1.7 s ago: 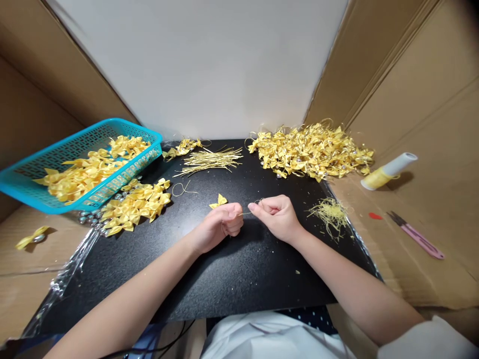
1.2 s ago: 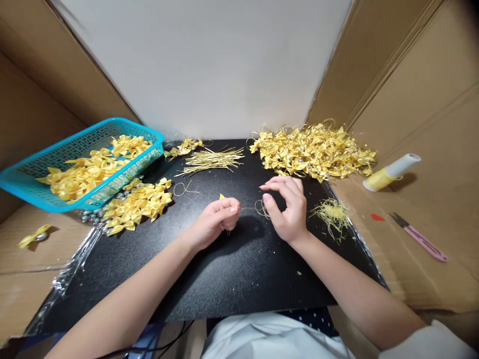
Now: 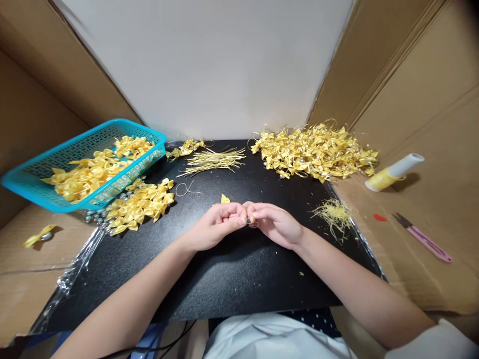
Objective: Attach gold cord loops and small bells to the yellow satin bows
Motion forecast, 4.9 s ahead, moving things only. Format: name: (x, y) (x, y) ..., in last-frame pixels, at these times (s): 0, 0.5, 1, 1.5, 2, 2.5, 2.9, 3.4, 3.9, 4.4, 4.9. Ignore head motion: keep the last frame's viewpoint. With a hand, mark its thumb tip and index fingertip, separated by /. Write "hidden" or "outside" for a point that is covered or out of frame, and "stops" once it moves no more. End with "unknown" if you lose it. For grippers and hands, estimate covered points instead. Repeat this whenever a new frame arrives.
thin gold thread: (249, 220) (253, 220) (249, 216) (251, 216) (255, 221) (260, 217) (261, 218) (253, 221) (249, 211) (261, 212) (239, 202)
left hand: (248, 220)/(239, 228) (254, 218)/(250, 212) (246, 212)/(243, 218) (247, 210)/(243, 215) (240, 206)/(238, 209) (243, 207)/(241, 213) (251, 216)/(254, 210) (243, 207)/(242, 215) (225, 197)/(224, 206) (228, 194)/(227, 200) (226, 139)/(214, 152)
right hand: (252, 217)/(255, 224) (247, 208)/(251, 214) (248, 207)/(252, 217) (247, 206)/(250, 214) (249, 207)/(255, 218) (256, 195)/(257, 203) (250, 202)/(259, 210) (248, 204)/(250, 211) (248, 207)/(259, 215) (270, 200)/(292, 206) (285, 160)/(305, 163)

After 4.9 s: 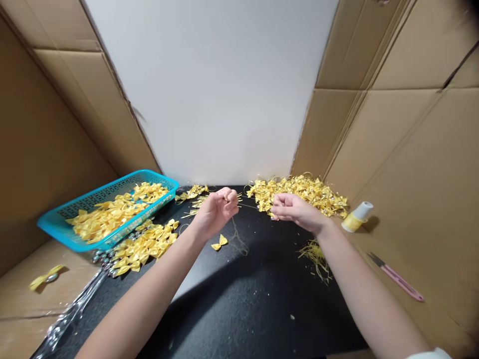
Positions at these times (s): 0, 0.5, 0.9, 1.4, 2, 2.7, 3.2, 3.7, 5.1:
thin gold thread: (238, 239) (234, 247) (232, 247) (258, 225) (247, 212) (246, 215) (265, 222) (250, 213) (236, 222)
left hand: (231, 195)/(222, 202) (240, 201)/(229, 209) (235, 195)/(234, 205) (239, 198)/(226, 208) (229, 194)/(215, 205) (234, 196)/(214, 206) (210, 179)/(198, 194) (230, 196)/(214, 203) (220, 184)/(214, 196)
right hand: (270, 209)/(285, 210) (287, 187)/(287, 187) (273, 174)/(276, 186) (272, 177)/(289, 195) (273, 182)/(291, 191) (280, 179)/(295, 196) (267, 201)/(286, 208) (285, 192)/(305, 194) (250, 212)/(263, 231)

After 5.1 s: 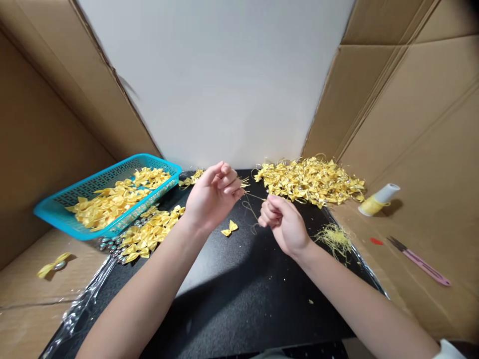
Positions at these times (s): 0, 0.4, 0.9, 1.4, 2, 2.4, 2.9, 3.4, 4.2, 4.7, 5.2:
thin gold thread: (251, 207) (270, 226) (276, 235) (285, 227) (284, 226) (284, 217) (289, 209) (297, 208) (285, 236) (285, 238) (282, 240)
pink thread snips: (418, 261) (418, 261) (418, 261) (418, 261) (418, 261) (418, 261) (418, 261) (418, 261) (415, 256) (439, 251) (302, 231)
left hand: (230, 164)/(225, 178) (255, 208)/(246, 192) (273, 208)/(251, 219) (283, 212)/(268, 227) (273, 210)/(248, 224) (265, 199)/(239, 215) (249, 186)/(245, 193) (255, 195)/(234, 205) (266, 210)/(258, 223) (268, 208)/(256, 223) (273, 211)/(259, 226)
right hand: (267, 196)/(281, 217) (279, 199)/(294, 219) (278, 203)/(293, 221) (284, 202)/(293, 224) (289, 208)/(311, 229) (296, 208)/(320, 230) (314, 192)/(322, 209) (333, 184)/(340, 205) (412, 255)/(418, 254) (439, 252)/(434, 262) (291, 237)/(298, 238)

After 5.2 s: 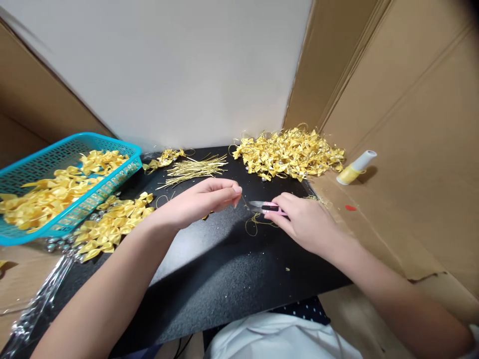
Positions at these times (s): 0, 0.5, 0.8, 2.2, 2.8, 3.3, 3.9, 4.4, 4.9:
thin gold thread: (254, 219) (254, 219) (253, 219) hidden (176, 197) (202, 196) (276, 210) (238, 218) (238, 217)
pink thread snips: (274, 208) (274, 203) (268, 205) (328, 215) (381, 217) (415, 233) stops
right hand: (267, 214)/(275, 214) (269, 206)/(280, 210) (258, 207)/(272, 214) (327, 220)/(325, 221) (375, 215)/(381, 221) (219, 210)/(219, 223) (262, 197)/(265, 206) (219, 192)/(212, 175) (249, 240)/(271, 257)

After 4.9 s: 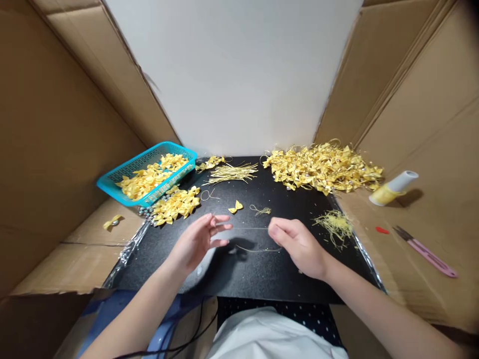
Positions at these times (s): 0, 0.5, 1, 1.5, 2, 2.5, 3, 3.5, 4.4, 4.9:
thin gold thread: (261, 210) (265, 209) (301, 204) (281, 194) (264, 184) stops
pink thread snips: (425, 251) (425, 251) (425, 251) (425, 251) (425, 251) (425, 251) (425, 251) (425, 251) (425, 251) (440, 246)
left hand: (213, 212)/(209, 226) (250, 225)/(251, 223) (268, 173)/(269, 177) (302, 176)/(295, 192) (259, 205)/(262, 199) (297, 147)/(292, 162) (286, 146)/(278, 161) (278, 152)/(274, 162) (320, 186)/(315, 198) (324, 207)/(302, 216)
right hand: (268, 226)/(284, 246) (346, 190)/(340, 200) (331, 155)/(325, 168) (307, 137)/(312, 150) (309, 133)/(312, 145) (297, 141)/(295, 152) (290, 149)/(289, 148) (278, 155)/(280, 163) (317, 183)/(320, 188) (416, 239)/(407, 234)

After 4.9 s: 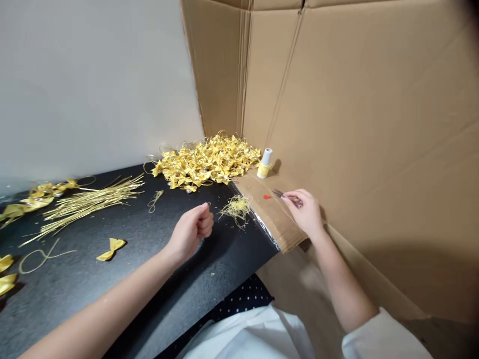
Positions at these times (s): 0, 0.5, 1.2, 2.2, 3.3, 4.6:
pink thread snips: (289, 198) hidden hidden (182, 227) stops
small red needle threader: (267, 196) (267, 198) (283, 183) outside outside outside
left hand: (212, 205)/(197, 223) (267, 210)/(263, 205) (261, 196)/(256, 203) outside outside/(8, 190) (3, 173)/(23, 172)
right hand: (281, 198)/(278, 197) (266, 198)/(266, 199) (280, 180)/(282, 182) outside outside outside/(27, 152)

